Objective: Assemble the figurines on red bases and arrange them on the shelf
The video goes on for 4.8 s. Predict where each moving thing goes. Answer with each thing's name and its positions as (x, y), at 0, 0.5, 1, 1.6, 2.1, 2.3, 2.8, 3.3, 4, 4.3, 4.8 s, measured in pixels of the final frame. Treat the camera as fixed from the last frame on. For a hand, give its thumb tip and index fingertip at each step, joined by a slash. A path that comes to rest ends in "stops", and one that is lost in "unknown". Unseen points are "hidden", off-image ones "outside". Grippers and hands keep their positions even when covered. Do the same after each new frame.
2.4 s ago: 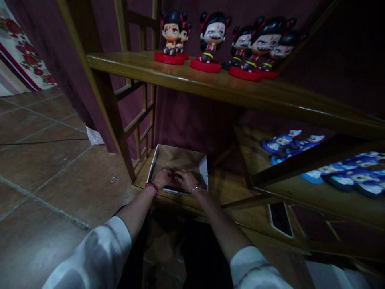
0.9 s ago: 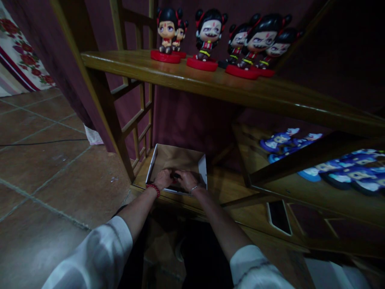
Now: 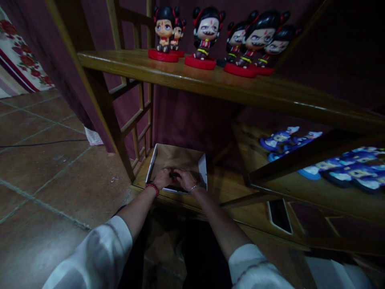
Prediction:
small black-haired doll figurine: (174, 174) (175, 173) (175, 173) (180, 173) (182, 172) (186, 173) (192, 186) (208, 223) outside outside outside
round red base: hidden (174, 181) (174, 181) (174, 181) (177, 181) (178, 180) (183, 198) (194, 243) outside outside outside
right hand: (178, 178)/(172, 174) (176, 176)/(172, 171) (176, 177)/(171, 172) (178, 175)/(176, 172) (180, 172)/(180, 168) (182, 173)/(182, 168) (189, 188)/(189, 179) (210, 236)/(203, 203) outside/(227, 254) outside/(230, 270) outside/(225, 273)

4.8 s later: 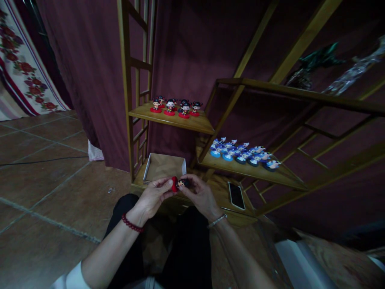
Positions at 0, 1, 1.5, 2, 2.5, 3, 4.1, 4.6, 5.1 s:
small black-haired doll figurine: (182, 185) (178, 195) (177, 199) (174, 202) (171, 202) (177, 191) (176, 189) (176, 182) (179, 186)
round red base: (174, 185) (171, 196) (171, 200) (169, 204) (167, 205) (170, 193) (170, 193) (172, 187) (174, 190)
left hand: (174, 182)/(175, 180) (171, 190)/(174, 193) (172, 194)/(174, 196) (172, 196)/(173, 200) (169, 197)/(170, 200) (169, 193)/(171, 191) (172, 190)/(172, 191) (173, 183)/(174, 184) (173, 187)/(174, 186)
right hand: (180, 187)/(180, 181) (177, 198)/(174, 192) (176, 202)/(172, 198) (173, 205)/(169, 202) (172, 206)/(167, 202) (176, 194)/(173, 189) (175, 193)/(171, 188) (176, 186)/(171, 181) (177, 188)/(173, 185)

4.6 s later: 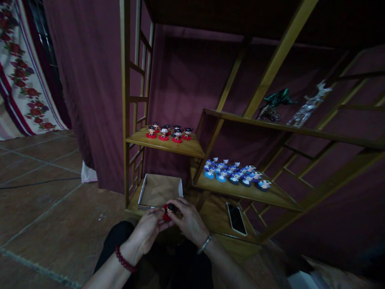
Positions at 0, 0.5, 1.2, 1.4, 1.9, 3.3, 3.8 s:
small black-haired doll figurine: (170, 209) (173, 212) (174, 201) (177, 195) (180, 179) (188, 149) (188, 141)
round red base: (166, 214) (167, 218) (172, 210) (174, 204) (178, 188) (186, 156) (186, 147)
left hand: (167, 210)/(168, 211) (167, 214)/(168, 213) (171, 205)/(174, 203) (175, 200)/(177, 196) (176, 187)/(179, 181) (184, 158)/(186, 154) (183, 150)/(187, 145)
right hand: (170, 213)/(165, 207) (171, 215)/(166, 212) (175, 207)/(173, 196) (177, 200)/(175, 192) (179, 183)/(177, 173) (186, 159)/(188, 146) (186, 149)/(189, 137)

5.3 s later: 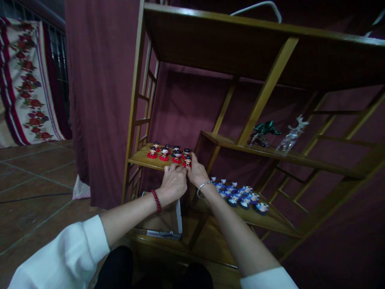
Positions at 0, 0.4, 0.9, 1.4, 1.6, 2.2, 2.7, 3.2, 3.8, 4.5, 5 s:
left hand: (184, 176)/(188, 174) (186, 175)/(189, 174) (186, 174)/(187, 174) (187, 174)/(188, 172) (187, 174)/(188, 172) (183, 175)/(186, 170) (181, 177)/(184, 170) (173, 176)/(175, 169) (160, 171)/(159, 162) (163, 172)/(164, 160) (164, 172)/(165, 162)
right hand: (188, 167)/(192, 153) (189, 166)/(192, 152) (189, 165)/(190, 152) (189, 164)/(190, 152) (188, 164)/(191, 152) (189, 164)/(191, 152) (192, 171)/(186, 163) (183, 170)/(176, 162) (169, 166)/(163, 160) (169, 164)/(163, 160) (168, 164)/(164, 156)

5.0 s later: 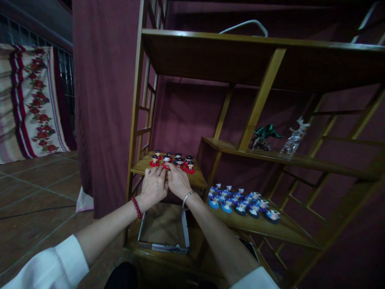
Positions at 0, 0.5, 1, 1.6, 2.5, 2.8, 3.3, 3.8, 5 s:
left hand: (166, 181)/(167, 170) (167, 180)/(169, 169) (173, 169)/(179, 164) (177, 154)/(181, 152) (176, 159)/(181, 156) (174, 159)/(180, 157) (174, 157)/(181, 158) (175, 159)/(182, 157) (170, 199)/(181, 200)
right hand: (169, 172)/(166, 165) (171, 173)/(166, 163) (188, 179)/(179, 170) (189, 178)/(181, 171) (188, 178)/(181, 173) (188, 178)/(181, 173) (188, 178)/(181, 173) (188, 177)/(181, 173) (186, 181)/(177, 177)

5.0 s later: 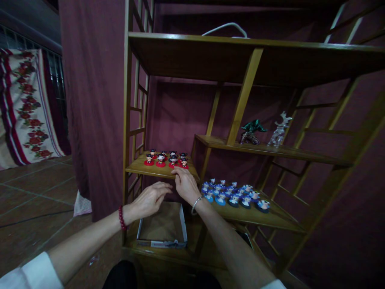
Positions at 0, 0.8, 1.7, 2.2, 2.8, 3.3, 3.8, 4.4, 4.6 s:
left hand: (164, 195)/(174, 196) (162, 231)/(168, 234) (154, 252)/(163, 236) (147, 254)/(154, 238) (146, 246)/(151, 236) (146, 246)/(151, 236) (154, 245)/(163, 234) (171, 247)/(182, 236) (169, 242)/(181, 235)
right hand: (179, 177)/(171, 174) (171, 210)/(162, 205) (177, 249)/(171, 233) (178, 250)/(172, 236) (173, 247)/(166, 241) (173, 249)/(166, 241) (176, 243)/(169, 234) (180, 236)/(172, 231) (179, 232)/(170, 229)

